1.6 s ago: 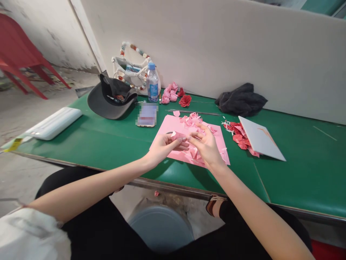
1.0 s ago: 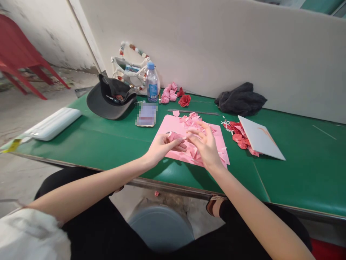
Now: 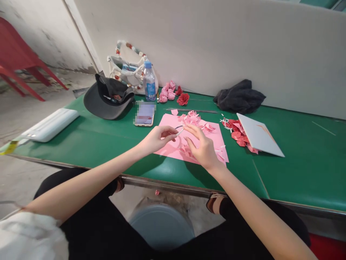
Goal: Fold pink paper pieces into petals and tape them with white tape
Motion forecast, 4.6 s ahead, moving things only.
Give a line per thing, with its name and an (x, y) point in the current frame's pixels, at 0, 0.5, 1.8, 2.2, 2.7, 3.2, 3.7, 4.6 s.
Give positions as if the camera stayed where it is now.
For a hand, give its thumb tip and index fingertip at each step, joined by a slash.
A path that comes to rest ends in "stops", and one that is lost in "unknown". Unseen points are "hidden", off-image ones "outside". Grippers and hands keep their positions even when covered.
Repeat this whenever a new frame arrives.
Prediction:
thin white tape roll: (178, 132) (178, 134) (169, 136) (164, 136) stops
left hand: (179, 137)/(179, 136) (183, 140)/(183, 140) (177, 135)/(179, 134) (182, 140)/(180, 143) (180, 142)/(179, 146) (180, 143)/(180, 146) (182, 146)/(180, 147) (179, 145)/(181, 144)
right hand: (187, 139)/(185, 125) (187, 137)/(192, 127) (188, 142)/(188, 119) (186, 138)/(200, 111) (183, 141)/(188, 126) (183, 141)/(188, 129) stops

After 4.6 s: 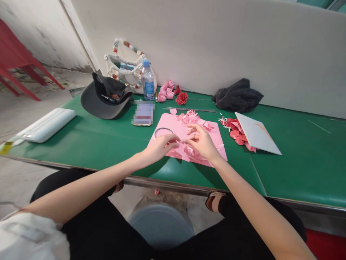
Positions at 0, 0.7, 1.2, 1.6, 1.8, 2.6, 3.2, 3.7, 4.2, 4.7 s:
thin white tape roll: (164, 135) (164, 135) (174, 133) (177, 130) (178, 131) (174, 130) (163, 120) (171, 141) stops
pink paper petal: hidden hidden hidden hidden hidden hidden hidden (207, 126) (177, 136) (177, 136)
left hand: (178, 145)/(180, 143) (175, 147)/(177, 138) (175, 139)/(176, 140) (184, 140)/(183, 138) (184, 139)/(184, 138) (176, 139)/(181, 142) (168, 127)/(169, 128) (179, 144)/(181, 144) (183, 140)/(182, 143) (183, 141)/(179, 145)
right hand: (184, 141)/(186, 128) (186, 141)/(186, 128) (190, 135)/(188, 124) (185, 142)/(179, 134) (185, 142)/(181, 135) (184, 140)/(183, 139) (202, 130)/(205, 118) (208, 129)/(209, 113) (184, 136)/(191, 115) (184, 138)/(186, 121)

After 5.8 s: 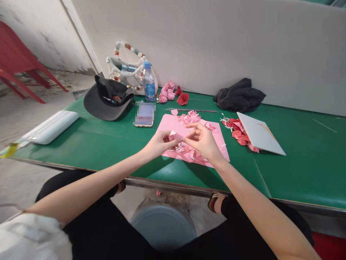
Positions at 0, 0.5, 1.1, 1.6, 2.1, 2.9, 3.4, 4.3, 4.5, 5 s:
thin white tape roll: (172, 144) (172, 144) (172, 144) (171, 137) (178, 129) (179, 132) (177, 129) (166, 134) stops
pink paper petal: (178, 136) (180, 135) (179, 138) (191, 145) hidden hidden hidden hidden hidden hidden
pink paper petal: hidden hidden hidden hidden hidden hidden hidden (179, 141) (179, 139) (181, 148)
left hand: (185, 141)/(178, 144) (184, 141)/(173, 144) (183, 141)/(180, 145) (173, 143)/(174, 144) (181, 138)/(181, 138) (181, 139)/(183, 139) (178, 136)/(182, 136) (174, 137)/(174, 137) (179, 137)/(178, 140) (183, 143)/(180, 145)
right hand: (182, 139)/(186, 128) (185, 135)/(187, 126) (184, 139)/(183, 130) (192, 144)/(187, 132) (188, 136)/(184, 120) (189, 136)/(188, 127) (187, 137)/(184, 129) (188, 142)/(176, 127) (187, 140)/(177, 123) (185, 139)/(182, 123)

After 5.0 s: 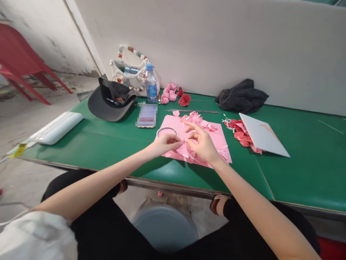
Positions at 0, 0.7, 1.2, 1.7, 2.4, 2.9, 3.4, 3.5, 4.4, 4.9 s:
thin white tape roll: (167, 135) (167, 135) (167, 135) (167, 135) (167, 135) (167, 135) (168, 135) (168, 134) (184, 134) (181, 131)
pink paper petal: (183, 149) (180, 150) (180, 151) (180, 151) (180, 150) (189, 141) hidden hidden hidden hidden
left hand: (185, 144)/(182, 146) (186, 146)/(182, 149) (186, 146)/(182, 149) (186, 147)/(183, 149) (187, 148)/(183, 148) (186, 144)/(181, 147) (174, 142)/(175, 142) (171, 142)/(172, 143) (185, 141)/(188, 132) (185, 141)/(186, 140)
right hand: (187, 140)/(184, 124) (185, 142)/(185, 130) (185, 144)/(186, 131) (186, 143)/(185, 132) (184, 142)/(186, 131) (188, 135)/(191, 120) (190, 140)/(194, 119) (189, 142)/(193, 120) (191, 133)/(190, 116) (188, 136)/(187, 125)

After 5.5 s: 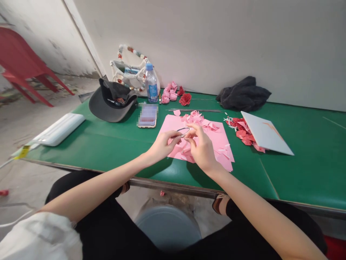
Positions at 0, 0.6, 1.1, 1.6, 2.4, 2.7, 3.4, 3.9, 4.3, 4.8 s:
thin white tape roll: (182, 133) (166, 113) (173, 136) stops
pink paper petal: hidden hidden (191, 128) (186, 132) (185, 144) (186, 143) (185, 148) (186, 149) (186, 148) (185, 140)
left hand: (182, 138)/(185, 139) (169, 121)/(171, 122) (179, 144)/(178, 146) (182, 137)/(184, 130) (187, 142)/(185, 145) (187, 141)/(184, 144) (188, 145)/(185, 147) (188, 146)/(186, 148) (189, 147)/(187, 147) (188, 144)/(184, 147)
right hand: (190, 138)/(185, 127) (188, 141)/(182, 133) (197, 128)/(187, 118) (192, 133)/(199, 114) (190, 137)/(195, 121) (190, 139)/(192, 127) (188, 143)/(194, 133) (188, 145)/(193, 135) (189, 143)/(192, 133) (189, 138)/(189, 129)

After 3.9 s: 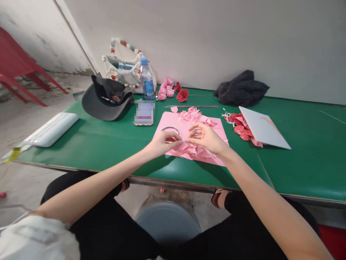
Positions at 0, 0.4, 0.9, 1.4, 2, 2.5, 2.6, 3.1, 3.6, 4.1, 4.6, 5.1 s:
thin white tape roll: (170, 134) (170, 134) (170, 134) (170, 135) (182, 131) (180, 130) (182, 131) (181, 127) (169, 131) stops
pink paper petal: (183, 146) (183, 145) (182, 137) (189, 144) hidden hidden hidden hidden hidden hidden hidden hidden
pink paper petal: hidden hidden hidden hidden hidden hidden hidden hidden (189, 150) (186, 143) (181, 140) (178, 138)
left hand: (186, 143)/(183, 145) (186, 144)/(184, 144) (185, 141)/(182, 144) (173, 144)/(176, 142) (185, 137)/(187, 132) (184, 138)/(184, 135) (184, 139)/(184, 137) (177, 134)/(181, 134) (176, 138)/(176, 139) (188, 148)/(187, 147) (185, 147)/(184, 149) (188, 143)/(181, 145)
right hand: (185, 142)/(190, 131) (186, 140)/(189, 130) (186, 135)/(186, 126) (189, 141)/(185, 134) (188, 135)/(186, 122) (187, 136)/(185, 126) (187, 135)/(186, 126) (187, 138)/(183, 137) (194, 150)/(184, 125) (191, 147)/(183, 121) (188, 145)/(188, 113) (189, 140)/(198, 109)

